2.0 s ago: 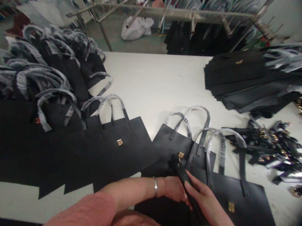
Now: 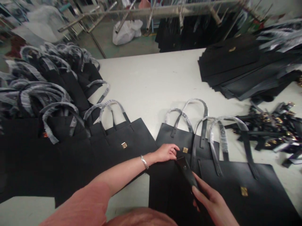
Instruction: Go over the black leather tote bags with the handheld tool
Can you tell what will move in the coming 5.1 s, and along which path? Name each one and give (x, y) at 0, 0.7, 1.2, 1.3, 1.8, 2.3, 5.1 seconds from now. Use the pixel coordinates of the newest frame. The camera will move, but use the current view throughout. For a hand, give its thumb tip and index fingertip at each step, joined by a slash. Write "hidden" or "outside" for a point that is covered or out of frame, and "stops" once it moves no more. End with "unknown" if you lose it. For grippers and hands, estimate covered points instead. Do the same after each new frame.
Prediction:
black handheld vacuum nozzle: (192, 182) (194, 175) (212, 189) (209, 184) (222, 197) (218, 190) (272, 225)
black leather tote bag with gold clasp: (242, 200) (242, 200) (242, 200) (242, 200) (242, 200) (242, 200) (216, 190)
left hand: (177, 159)/(180, 151) (177, 162)/(179, 156) (202, 204)/(208, 193) (202, 204)/(207, 193) (204, 205)/(211, 195) (203, 205)/(208, 199) (217, 205)/(226, 191)
right hand: (192, 186)/(191, 174) (197, 174)/(195, 165) (213, 185)/(209, 178) (210, 179)/(206, 172) (225, 193)/(218, 185) (224, 188)/(215, 177) outside/(267, 215)

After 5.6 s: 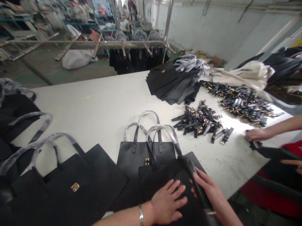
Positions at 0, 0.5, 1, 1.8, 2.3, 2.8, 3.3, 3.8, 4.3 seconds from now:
black handheld vacuum nozzle: (195, 181) (199, 179) (178, 205) (175, 193) (185, 196) (195, 200) (201, 198) (199, 191) (200, 196)
black leather tote bag with gold clasp: (178, 196) (181, 196) (182, 202) (180, 209) (170, 193) (92, 200) (68, 200) stops
left hand: (183, 218)/(188, 199) (183, 215)/(188, 199) outside/(175, 223) outside/(175, 220) (161, 184)/(155, 180) (53, 169)/(45, 171) (174, 204)/(176, 188) (174, 201)/(176, 187) (174, 202)/(176, 187)
right hand: (194, 174)/(193, 169) (199, 175)/(199, 170) (179, 214)/(177, 200) (175, 202)/(177, 184) unknown

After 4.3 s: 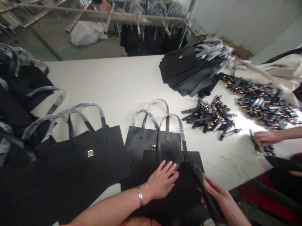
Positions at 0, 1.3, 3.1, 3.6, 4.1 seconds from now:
black handheld vacuum nozzle: (202, 185) (211, 169) hidden hidden hidden
black leather tote bag with gold clasp: (174, 186) (179, 185) (184, 178) (175, 180) (167, 181)
left hand: (175, 185)/(179, 174) (180, 184)/(183, 173) (164, 160)/(162, 159) unknown
right hand: (203, 178)/(200, 173) (209, 166)/(210, 161) unknown

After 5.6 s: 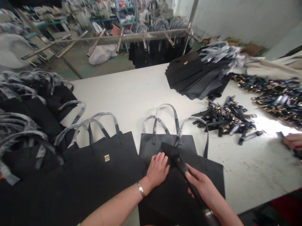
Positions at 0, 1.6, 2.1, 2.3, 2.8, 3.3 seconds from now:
black handheld vacuum nozzle: (183, 168) hidden hidden (227, 221) outside outside
black leather tote bag with gold clasp: (182, 191) (84, 194) (104, 193) stops
left hand: (168, 166)/(168, 158) (112, 155)/(109, 148) (191, 195)/(195, 181) (192, 190)/(195, 179) (205, 193)/(202, 188) (207, 177)/(206, 179)

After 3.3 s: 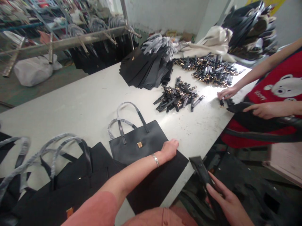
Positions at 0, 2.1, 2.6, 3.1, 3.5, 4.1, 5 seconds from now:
black handheld vacuum nozzle: (205, 179) hidden (197, 173) (194, 169) (208, 172) (204, 172) (201, 155)
black leather tote bag with gold clasp: (143, 157) (143, 157) (143, 157) (143, 157) (143, 157) (143, 157) (154, 163)
left hand: (176, 147)/(176, 149) (183, 162)/(184, 156) (173, 162)/(173, 152) (174, 162)/(173, 152) (173, 161)/(175, 153) (174, 161)/(175, 153) (182, 172)/(182, 161)

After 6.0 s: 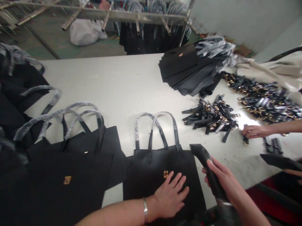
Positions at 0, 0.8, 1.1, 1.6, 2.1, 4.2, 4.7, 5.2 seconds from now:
black handheld vacuum nozzle: (209, 167) (197, 166) (194, 175) (175, 169) (183, 166) (183, 170) (179, 165) (174, 159)
black leather tote bag with gold clasp: (166, 188) (173, 187) (186, 187) (184, 185) (188, 181) stops
left hand: (187, 205)/(190, 188) (194, 204)/(197, 187) (198, 205)/(198, 199) (169, 191)/(172, 180) (168, 191)/(172, 180) (165, 145)/(166, 144) unknown
right hand: (203, 160)/(201, 158) (195, 161)/(195, 157) (193, 175)/(193, 168) (173, 167)/(174, 161) (176, 165)/(179, 158) (183, 176)/(183, 167) (236, 128)/(221, 119) (190, 152)/(186, 139)

